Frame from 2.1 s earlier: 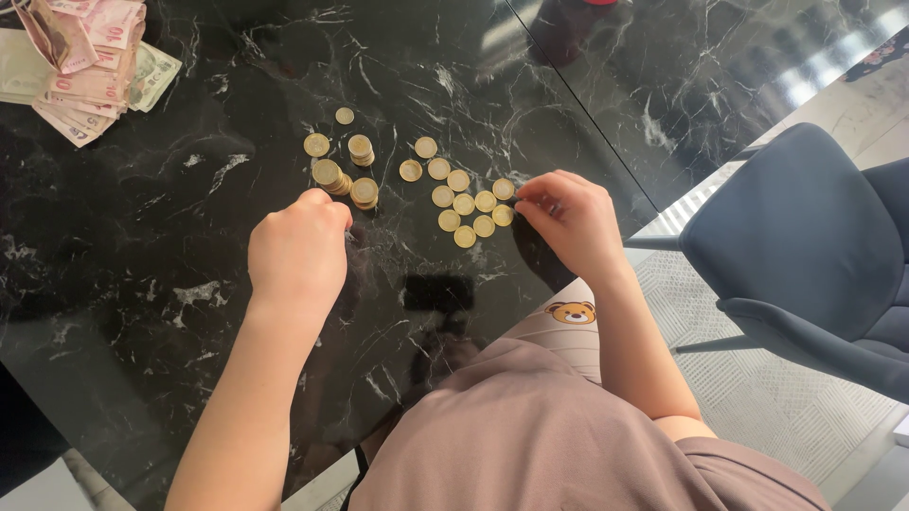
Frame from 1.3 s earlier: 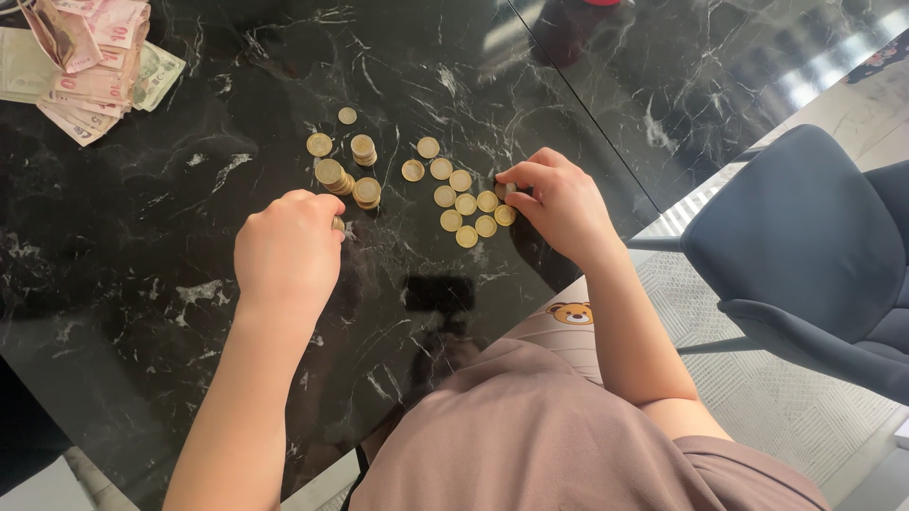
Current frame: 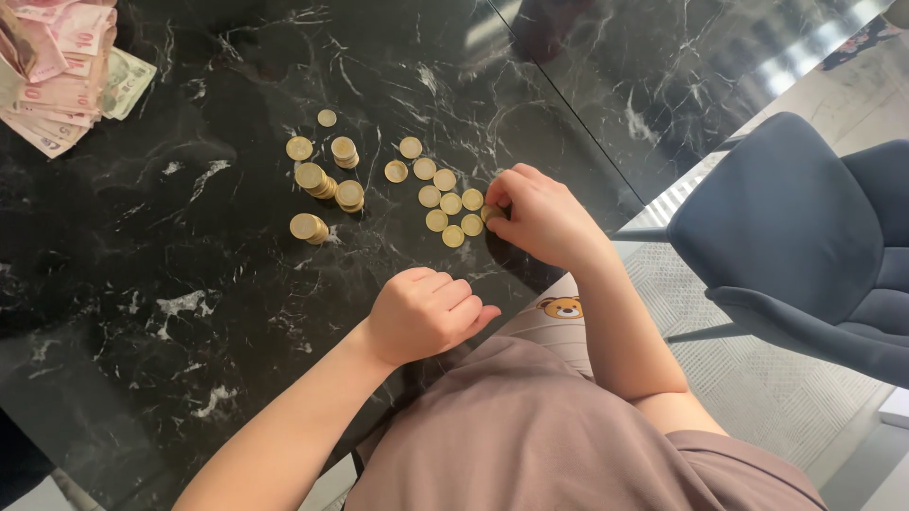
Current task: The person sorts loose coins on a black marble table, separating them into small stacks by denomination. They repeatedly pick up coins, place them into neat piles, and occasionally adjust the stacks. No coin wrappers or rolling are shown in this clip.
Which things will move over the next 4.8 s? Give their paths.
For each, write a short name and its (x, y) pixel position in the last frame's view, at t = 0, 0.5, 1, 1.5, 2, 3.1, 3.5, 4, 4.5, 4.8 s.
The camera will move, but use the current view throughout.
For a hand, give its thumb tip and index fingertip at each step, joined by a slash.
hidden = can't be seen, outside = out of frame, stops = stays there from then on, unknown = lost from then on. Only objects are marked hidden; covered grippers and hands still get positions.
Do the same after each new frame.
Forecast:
gold-rimmed coin: (491, 214) (473, 257) (459, 272) (455, 278) (455, 277) hidden hidden hidden hidden hidden
gold-rimmed coin: (396, 172) (396, 172) (396, 172) (396, 172) (394, 171) (438, 220) (437, 225) (441, 239) (433, 230) (423, 221)
left hand: (491, 303)/(459, 312) (472, 267)/(478, 246) (458, 287)/(471, 255) (450, 287)/(465, 264) (451, 290)/(468, 260) (428, 229)/(430, 203) (427, 232)/(429, 203) (428, 241)/(432, 207) (428, 241)/(433, 212) (418, 231)/(421, 205)
right hand: (494, 226)/(497, 206) (469, 266)/(475, 253) (432, 178)/(438, 165) (426, 153)/(444, 143) (404, 185)/(397, 159) (431, 232)/(449, 221) (444, 231)/(447, 234) (453, 237)/(457, 263) (435, 246)/(439, 245) (451, 183)/(452, 161)

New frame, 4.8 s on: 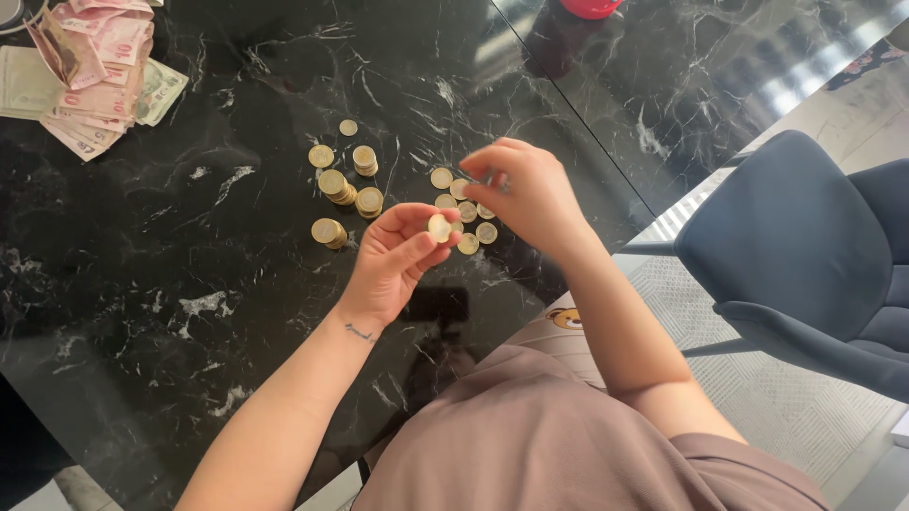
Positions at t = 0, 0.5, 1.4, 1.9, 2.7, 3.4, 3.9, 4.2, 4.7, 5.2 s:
gold-rimmed coin: (442, 177) (441, 178) (460, 194) (437, 216) (440, 218) hidden hidden hidden hidden hidden
gold-rimmed coin: (486, 210) (486, 210) (488, 208) (489, 207) (479, 212) (458, 225) hidden hidden hidden hidden
left hand: (434, 237)/(436, 211) (418, 225)/(421, 204) (432, 229)/(436, 198) (431, 226)/(433, 191) (434, 226)/(436, 194) (468, 249)/(462, 197) (455, 254)/(462, 239) (384, 246)/(405, 232) (321, 238)/(333, 226) (322, 246)/(332, 225)
right hand: (466, 191)/(469, 169) (437, 191)/(449, 169) (439, 210)/(450, 190) (492, 217)/(495, 197) (482, 216)/(481, 204) (459, 233)/(462, 219) (451, 251)/(466, 219) (458, 250)/(469, 221) (470, 231)/(480, 206) (470, 230)/(479, 206)

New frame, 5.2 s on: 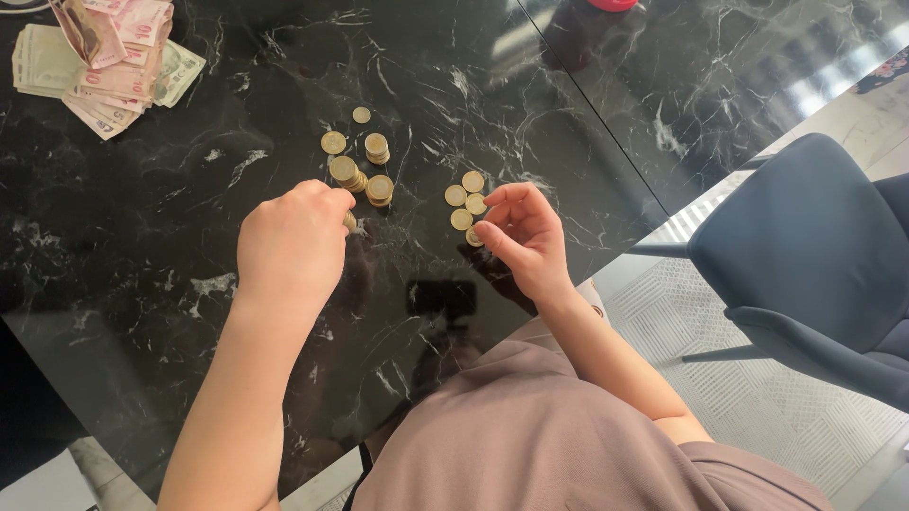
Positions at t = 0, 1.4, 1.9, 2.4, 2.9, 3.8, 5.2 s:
gold-rimmed coin: hidden (494, 224) (473, 230) (471, 228) (470, 224) hidden hidden
gold-rimmed coin: (474, 236) (474, 236) (474, 236) (486, 223) (492, 233) (472, 218) (462, 207)
gold-rimmed coin: (476, 203) (476, 203) (476, 203) (476, 203) (476, 203) (476, 203) (495, 219)
left hand: (330, 235)/(340, 215) (481, 256)/(459, 263) (467, 233)/(468, 229) (464, 230)/(464, 229) (465, 229)/(465, 227) (463, 227)/(466, 214) (455, 215)/(457, 205)
right hand: (477, 225)/(488, 201) (497, 237)/(501, 215) (481, 238)/(479, 218) (483, 226)/(496, 208) (490, 244)/(497, 225) (476, 221)/(481, 211) (495, 229)/(504, 210)

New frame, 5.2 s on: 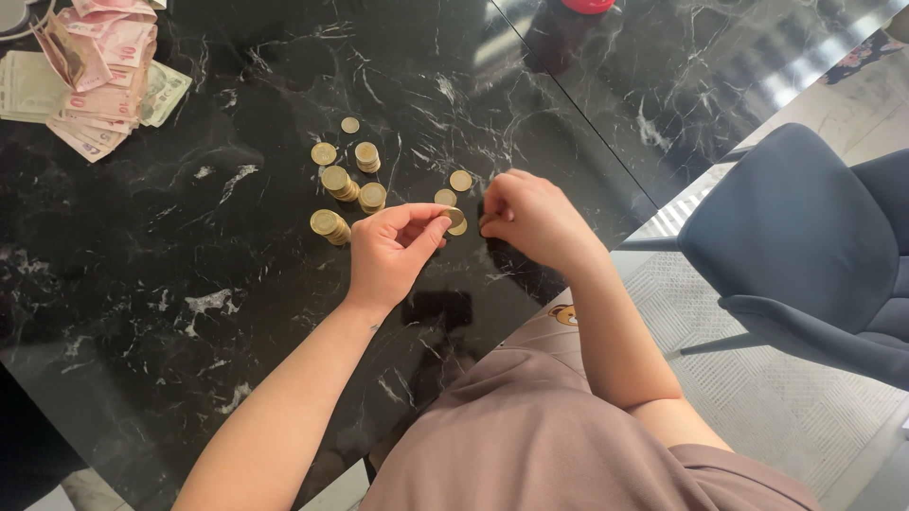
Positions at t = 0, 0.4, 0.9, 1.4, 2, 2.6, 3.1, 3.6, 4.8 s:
gold-rimmed coin: (484, 224) (462, 221) (458, 235) (452, 225) hidden hidden hidden hidden hidden
gold-rimmed coin: (460, 180) (460, 180) (460, 180) (472, 191) (468, 214) (438, 213) (440, 216) (444, 218) hidden
gold-rimmed coin: (445, 199) (445, 199) (445, 199) (445, 199) (445, 199) (445, 199) (452, 196) (473, 203) (446, 218)
left hand: (445, 222)/(447, 212) (454, 231)/(455, 220) (463, 249)/(453, 240) (458, 240)/(456, 210) (454, 231)/(454, 198) (440, 220)/(442, 191) (444, 225)/(446, 195) stops
right hand: (486, 234)/(494, 214) (465, 227)/(472, 211) (458, 234)/(466, 224) (474, 200)/(472, 181) (471, 215)/(473, 197) (461, 196)/(467, 185) (450, 212)/(454, 191) (476, 203)/(480, 187) (469, 233)/(470, 215)

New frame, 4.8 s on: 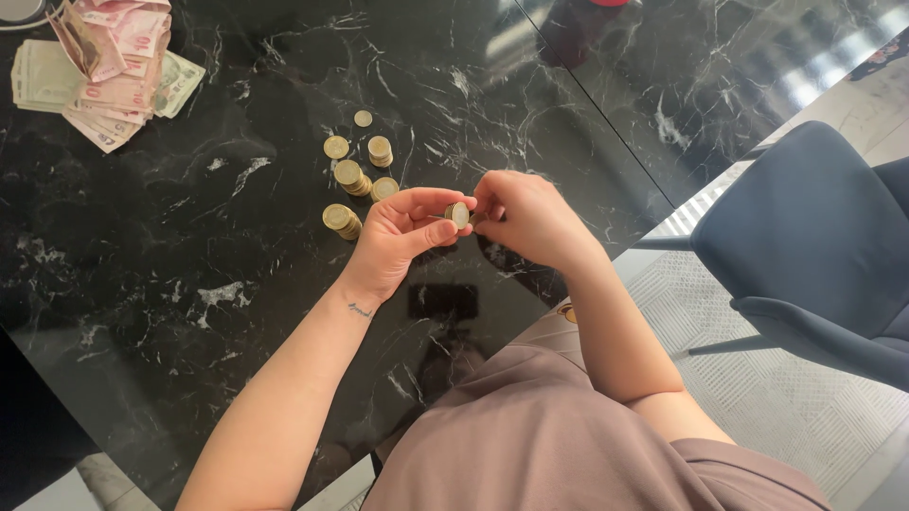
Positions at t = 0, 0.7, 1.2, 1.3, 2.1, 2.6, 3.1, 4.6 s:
stack of gold-rimmed coins: (385, 190) (385, 190) (385, 190) (385, 190) (379, 203) (377, 208) hidden (465, 212)
left hand: (458, 225)/(462, 195) (458, 230)/(464, 201) (453, 227)/(454, 197) (449, 222)/(451, 191) (343, 256)/(304, 232) (338, 246)/(335, 216) (344, 231)/(345, 227) (417, 229)/(428, 220)
right hand: (479, 230)/(481, 212) (459, 219)/(468, 211) (446, 242)/(468, 237) (444, 238)/(467, 231) (389, 209)/(384, 193) (397, 217)/(365, 201) (400, 220)/(375, 210) (481, 228)/(464, 213)

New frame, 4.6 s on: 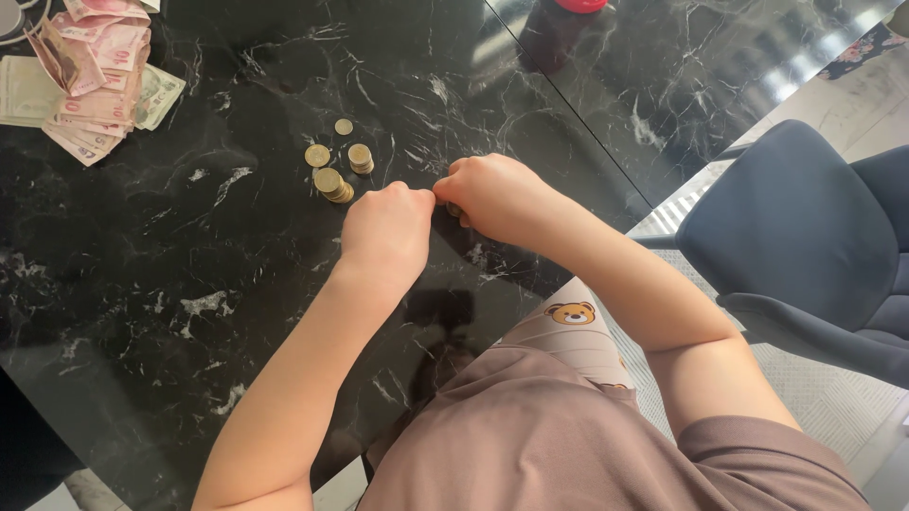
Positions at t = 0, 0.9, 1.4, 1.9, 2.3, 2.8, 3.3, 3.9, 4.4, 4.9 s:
stack of gold-rimmed coins: hidden hidden hidden hidden (416, 225) (417, 220) (422, 216) (429, 212) stops
left hand: (406, 226)/(417, 217) (400, 229)/(411, 208) (403, 228)/(410, 208) (407, 232)/(411, 206) (393, 269)/(371, 236) (417, 240)/(405, 225) (414, 236)/(409, 228) (419, 229)/(416, 224) (424, 238)/(412, 209) (440, 228)/(408, 199)
right hand: (470, 223)/(453, 209) (469, 218)/(447, 199) (467, 215)/(450, 201) (474, 212)/(449, 195) (491, 224)/(482, 186) (464, 219)/(471, 196) (467, 218)/(476, 201) (466, 215)/(469, 203) (469, 231)/(473, 183) (465, 226)/(472, 178)

